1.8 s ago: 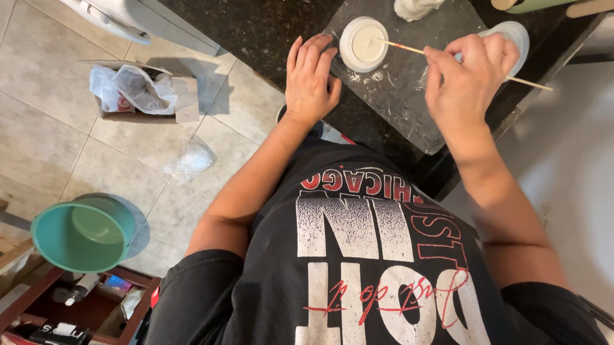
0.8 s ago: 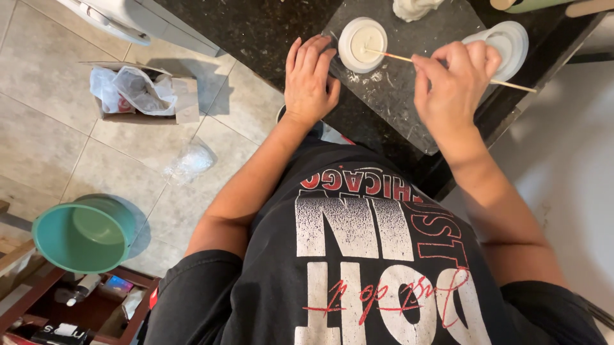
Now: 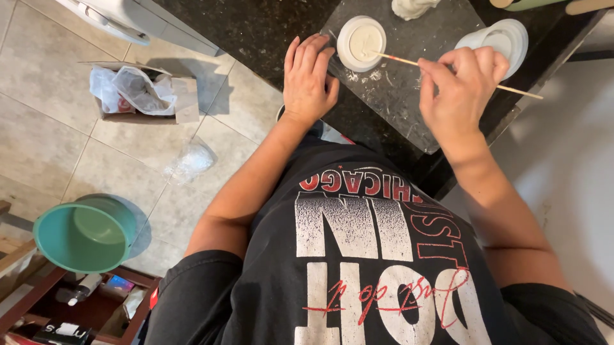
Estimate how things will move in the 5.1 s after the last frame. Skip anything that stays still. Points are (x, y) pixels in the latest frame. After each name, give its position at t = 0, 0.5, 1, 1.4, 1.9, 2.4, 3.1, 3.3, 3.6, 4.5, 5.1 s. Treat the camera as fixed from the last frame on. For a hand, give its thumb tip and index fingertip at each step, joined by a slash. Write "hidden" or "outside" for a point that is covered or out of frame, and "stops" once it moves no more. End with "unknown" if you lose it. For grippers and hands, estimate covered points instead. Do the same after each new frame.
wooden skewer: (455, 74) (450, 73) (452, 66) (450, 69) (437, 70) (412, 44) stops
left hand: (326, 77)/(332, 51) (326, 77)/(333, 52) (326, 76)/(332, 51) (327, 77)/(333, 52) (326, 76)/(332, 50) (337, 80)/(328, 23) (330, 67)/(336, 31) (330, 46)/(340, 30) (322, 24)/(338, 26) (349, 66)/(326, 7) (354, 75)/(331, 17)
right hand: (429, 65)/(418, 64) (424, 67)/(413, 64) (427, 57)/(417, 55) (423, 59)/(414, 56) (427, 63)/(428, 58) (395, 60)/(418, 27) (389, 56)/(395, 34) (391, 51)/(392, 29) (398, 40)/(385, 36) (384, 67)/(417, 23) (364, 71)/(392, 25)

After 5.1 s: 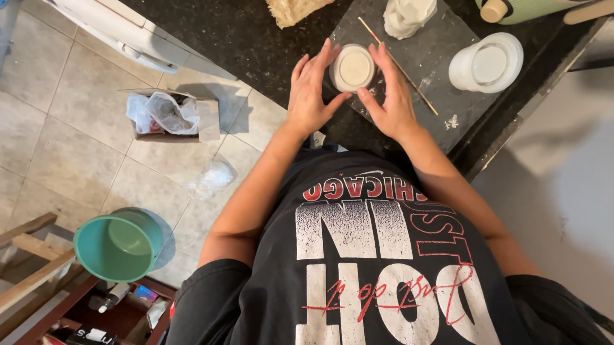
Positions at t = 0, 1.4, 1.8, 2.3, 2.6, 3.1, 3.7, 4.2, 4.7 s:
wooden skewer: (398, 66) (426, 88) (429, 88) (410, 69) (393, 65) stops
left hand: (352, 92)/(326, 42) (355, 95)/(333, 58) (355, 96)/(333, 58) (357, 98)/(334, 58) (355, 94)/(323, 47) (357, 97)/(328, 49) (356, 94)/(326, 49) (354, 93)/(330, 52) (358, 96)/(335, 58)
right hand: (359, 88)/(383, 46) (409, 81)/(407, 83) (410, 83)/(409, 85) (407, 71)/(407, 67) (370, 84)/(394, 51) (365, 90)/(389, 54) (362, 92)/(382, 54) (365, 94)/(380, 63) (370, 86)/(381, 58)

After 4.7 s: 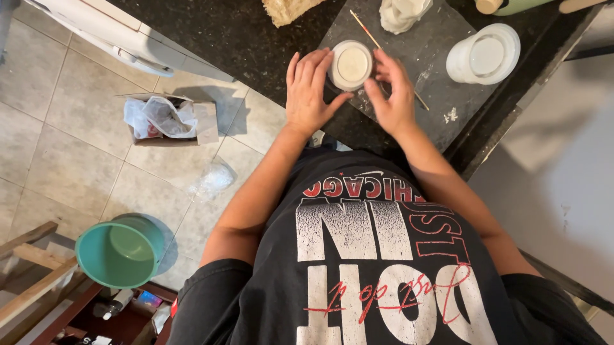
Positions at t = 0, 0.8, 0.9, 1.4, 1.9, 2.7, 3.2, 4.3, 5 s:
small round filled mold: (350, 65) (356, 64) (355, 65) (351, 64) (353, 63) (353, 63) (353, 63) (355, 62) (456, 62)
large white round mold: (484, 55) (484, 55) (484, 55) (484, 55) (484, 55) (484, 55) (489, 54) (400, 126) (400, 126)
left hand: (356, 92)/(332, 54) (331, 47)/(346, 27) (329, 49)/(345, 31) (325, 86)/(328, 58) (330, 94)/(337, 69) (355, 98)/(365, 75) (317, 83)/(327, 42) (341, 88)/(349, 33) (432, 86)/(457, 32)
right hand: (367, 81)/(377, 53) (388, 88)/(391, 66) (385, 92)/(389, 68) (371, 82)/(378, 54) (406, 76)/(418, 60) (496, 77)/(498, 70) (452, 65)/(544, 43) (384, 60)/(372, 48) (486, 64)/(475, 50)

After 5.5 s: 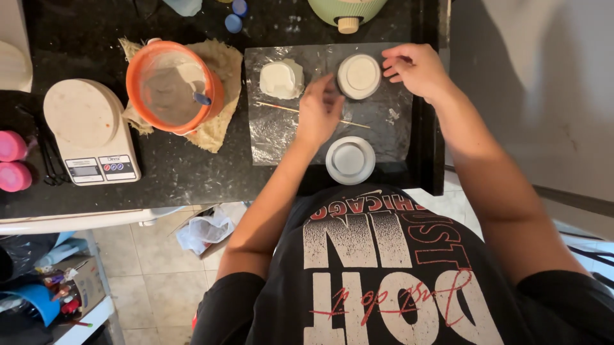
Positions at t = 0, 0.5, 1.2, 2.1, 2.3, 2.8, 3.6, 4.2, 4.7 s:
left hand: (341, 98)/(331, 75) (334, 82)/(335, 69) (343, 79)/(339, 66) (343, 80)/(339, 67) (342, 80)/(338, 67) (341, 81)/(337, 69) (340, 81)/(336, 68) (340, 81)/(336, 69) (289, 150)/(289, 141)
right hand: (392, 60)/(382, 56) (383, 75)/(377, 67) (380, 72)/(379, 61) (379, 74)/(378, 63) (378, 75)/(379, 62) (376, 76)/(376, 66) (376, 75)/(377, 64) (376, 75)/(377, 64) (352, 132)/(355, 122)

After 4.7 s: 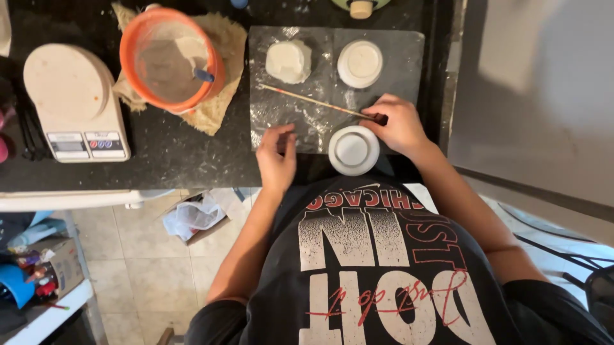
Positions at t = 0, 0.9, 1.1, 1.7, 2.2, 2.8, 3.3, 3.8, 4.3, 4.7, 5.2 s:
wooden skewer: (319, 102) (468, 61) (448, 45) (448, 44) (447, 44) (446, 44) (445, 43) (416, 84) (365, 109) stops
large white round mold: (353, 150) (353, 150) (353, 150) (353, 150) (353, 150) (353, 150) (353, 150) (353, 150) (325, 159) (247, 143) (246, 143)
blue-handled spoon: (200, 73) (200, 73) (200, 73) (200, 73) (200, 73) (200, 73) (200, 73) (200, 73) (200, 73) (200, 73) (196, 47)
left hand: (292, 136)/(294, 127) (287, 146)/(273, 132) (267, 155)/(254, 143) (270, 157)/(260, 145) (269, 157)/(262, 146) (270, 157)/(262, 145) (269, 156)/(262, 145) (359, 181)/(317, 129) (343, 178)/(309, 147) (269, 162)/(223, 135) (182, 130)/(94, 88)
right hand: (358, 122)/(362, 111) (430, 58)/(424, 60) (419, 47)/(415, 46) (420, 46)/(415, 46) (418, 46)/(414, 45) (414, 47)/(410, 46) (414, 47)/(411, 46) (399, 104)/(406, 114) (385, 118)/(387, 115) (235, 130)/(227, 96) (170, 60)/(167, 53)

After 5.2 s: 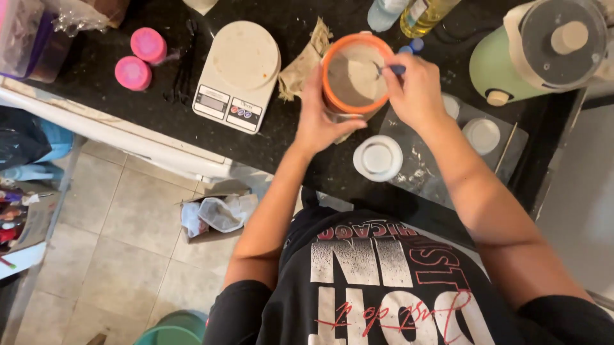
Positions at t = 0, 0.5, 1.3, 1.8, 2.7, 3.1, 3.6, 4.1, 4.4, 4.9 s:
orange bucket: (358, 74) (359, 74) (359, 74) (358, 83) (353, 106) (347, 98) stops
blue-handled spoon: (387, 70) (377, 81) (367, 90) (363, 116) (360, 119) (374, 106) (365, 119) (366, 123) (346, 137) (368, 101)
left hand: (363, 125)/(318, 66) (372, 109)/(324, 58) (327, 66)/(321, 85) (328, 95)/(318, 104) (324, 121)/(309, 129) (322, 113)/(310, 125) (326, 118)/(315, 131) (320, 119)/(309, 130) (319, 116)/(310, 128) (329, 117)/(315, 127)
right hand: (385, 70)/(386, 65) (376, 89)/(370, 85) (360, 93)/(358, 89) (366, 131)/(355, 123) (390, 126)/(364, 130) (383, 88)/(376, 98) (361, 119)/(360, 113) (366, 130)/(362, 122) (343, 145)/(341, 137) (366, 106)/(365, 99)

